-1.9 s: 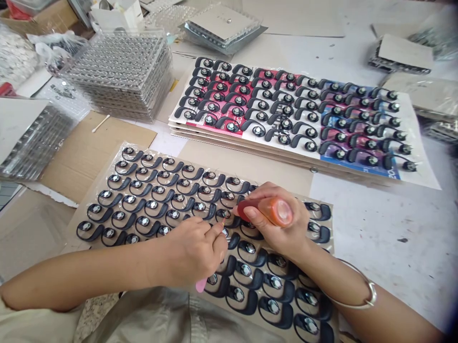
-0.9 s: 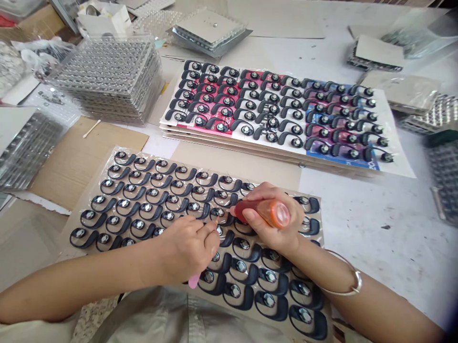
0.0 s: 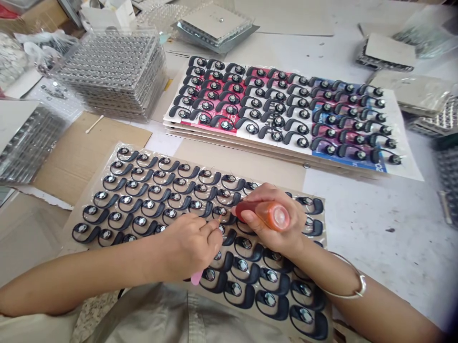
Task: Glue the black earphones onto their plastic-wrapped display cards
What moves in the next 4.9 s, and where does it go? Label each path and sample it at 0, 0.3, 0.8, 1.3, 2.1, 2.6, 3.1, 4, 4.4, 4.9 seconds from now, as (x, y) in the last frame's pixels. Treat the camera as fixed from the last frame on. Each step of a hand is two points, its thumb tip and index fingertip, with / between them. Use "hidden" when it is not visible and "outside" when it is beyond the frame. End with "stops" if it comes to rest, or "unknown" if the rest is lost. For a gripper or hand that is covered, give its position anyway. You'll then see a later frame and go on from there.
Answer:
red-orange glue squeeze bottle: (263, 213) (261, 215) (262, 216) (268, 218) (263, 217) (262, 219) (261, 221) (259, 220) (365, 175) (296, 218)
thin pink applicator stick: (208, 252) (207, 251) (205, 240) (205, 239) (203, 230) (201, 221) (128, 214) (137, 236) (160, 232) (191, 273)
left hand: (210, 241)/(215, 236) (208, 243)/(216, 237) (203, 232)/(212, 233) (203, 230)/(212, 227) (208, 227)/(215, 225) (211, 221)/(217, 221) (160, 206)/(163, 199) (160, 227)/(164, 219) (178, 225)/(179, 218) (205, 260)/(217, 258)
right hand: (240, 211)/(248, 203) (239, 211)/(247, 205) (239, 212)/(247, 206) (246, 216)/(252, 207) (242, 216)/(249, 207) (242, 217)/(248, 209) (242, 219)/(246, 209) (238, 220)/(243, 210) (387, 152)/(350, 172) (291, 216)/(282, 204)

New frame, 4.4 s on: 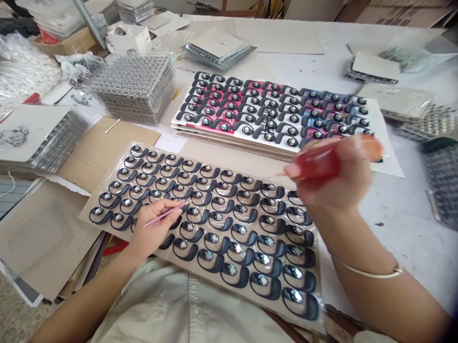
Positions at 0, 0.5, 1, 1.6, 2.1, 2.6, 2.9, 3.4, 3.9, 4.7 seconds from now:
red-orange glue squeeze bottle: (331, 159) (279, 195) (259, 203) (246, 205) (246, 205) (246, 206) (246, 205) (247, 207) (247, 207) (249, 213)
thin pink applicator stick: (166, 213) (192, 245) (199, 248) (206, 257) (205, 256) stops
left hand: (182, 208)/(183, 204) (205, 237)/(215, 233) (207, 238)/(216, 233) (213, 244)/(217, 237) (210, 242)/(216, 236) stops
right hand: (342, 139)/(321, 159) (274, 192)/(269, 186) (251, 199)/(250, 194) (233, 203)/(238, 199) (232, 204)/(236, 199) (231, 204)/(237, 200) (232, 203)/(238, 199) (231, 204)/(239, 200) (232, 204)/(240, 200) (231, 210)/(238, 205)

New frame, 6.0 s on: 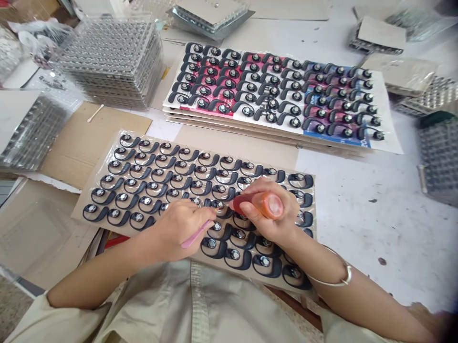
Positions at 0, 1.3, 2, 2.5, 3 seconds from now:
thin pink applicator stick: (200, 230) (198, 202) (163, 204) (152, 218) (154, 235)
left hand: (207, 221)/(214, 222) (210, 207)/(215, 208) (181, 203)/(185, 199) (169, 216)/(173, 211) (168, 226)/(170, 221)

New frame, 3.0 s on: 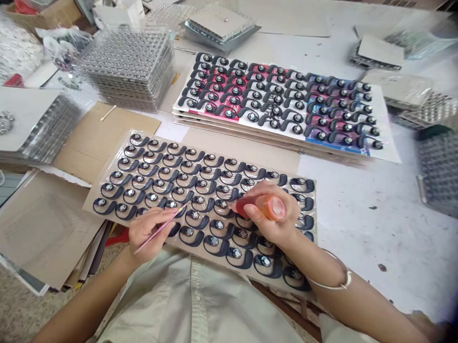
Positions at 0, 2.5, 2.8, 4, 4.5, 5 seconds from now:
red-orange glue squeeze bottle: (260, 207) hidden (407, 168) (315, 174) (336, 174) (272, 183)
thin pink applicator stick: (160, 230) (173, 207) (166, 198) hidden (210, 237) (213, 235)
brown plastic-wrapped card of black earphones: (203, 201) (203, 201) (203, 201) hidden (207, 180) (207, 180)
left hand: (174, 222)/(176, 217) (178, 203)/(183, 196) (179, 192)/(179, 184) unknown

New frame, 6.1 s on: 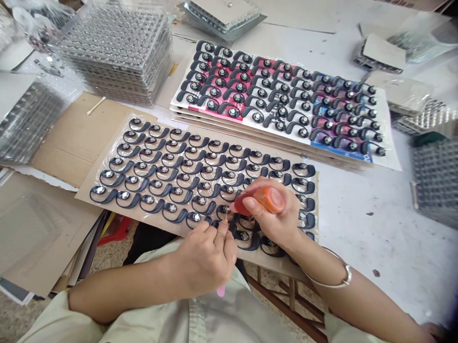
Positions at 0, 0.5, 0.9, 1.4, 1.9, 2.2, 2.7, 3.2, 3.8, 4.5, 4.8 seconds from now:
red-orange glue squeeze bottle: (258, 200) (259, 200) (259, 200) (261, 201) (262, 202) (263, 204) (268, 204) (264, 206) (268, 210) (268, 217) (267, 216)
thin pink applicator stick: (224, 256) (224, 257) (224, 257) (224, 257) (224, 257) (224, 256) (223, 255) (223, 255) (216, 247) (211, 237) (209, 236)
left hand: (226, 242)/(230, 234) (226, 244)/(229, 234) (226, 242)/(230, 235) (226, 243)/(230, 235) (226, 242)/(230, 235) (227, 242)/(230, 234) (227, 243)/(229, 235) (226, 241)/(229, 234) (217, 235)/(225, 232) (213, 227)/(223, 225) (213, 226)/(222, 225)
right hand: (241, 198)/(247, 193) (242, 197)/(248, 194) (243, 196)/(249, 193) (244, 197)/(250, 193) (243, 198)/(251, 195) (244, 199)/(252, 195) (250, 199)/(256, 196) (246, 202)/(253, 197) (246, 207)/(255, 202) (245, 215)/(253, 207) (245, 213)/(254, 206)

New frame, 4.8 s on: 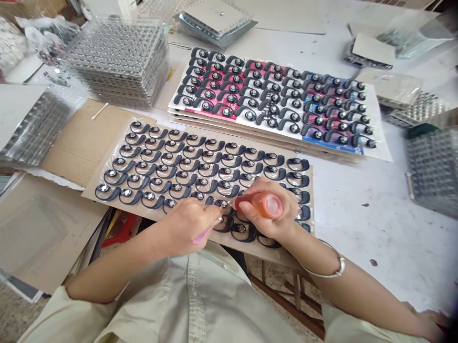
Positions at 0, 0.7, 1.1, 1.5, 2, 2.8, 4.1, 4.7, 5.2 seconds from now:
red-orange glue squeeze bottle: (259, 204) (260, 205) (259, 205) (258, 205) (263, 206) (259, 205) hidden (268, 218) (253, 215)
thin pink applicator stick: (208, 228) (201, 215) (201, 210) (200, 207) (200, 208) (200, 207) (189, 225) (198, 257) (208, 263)
left hand: (211, 218)/(220, 218) (213, 213)/(220, 213) (213, 211)/(218, 211) (212, 210)/(218, 210) (212, 209)/(219, 210) (212, 209)/(219, 210) (205, 221)/(212, 218) (206, 244)/(216, 240) (214, 249)/(216, 243)

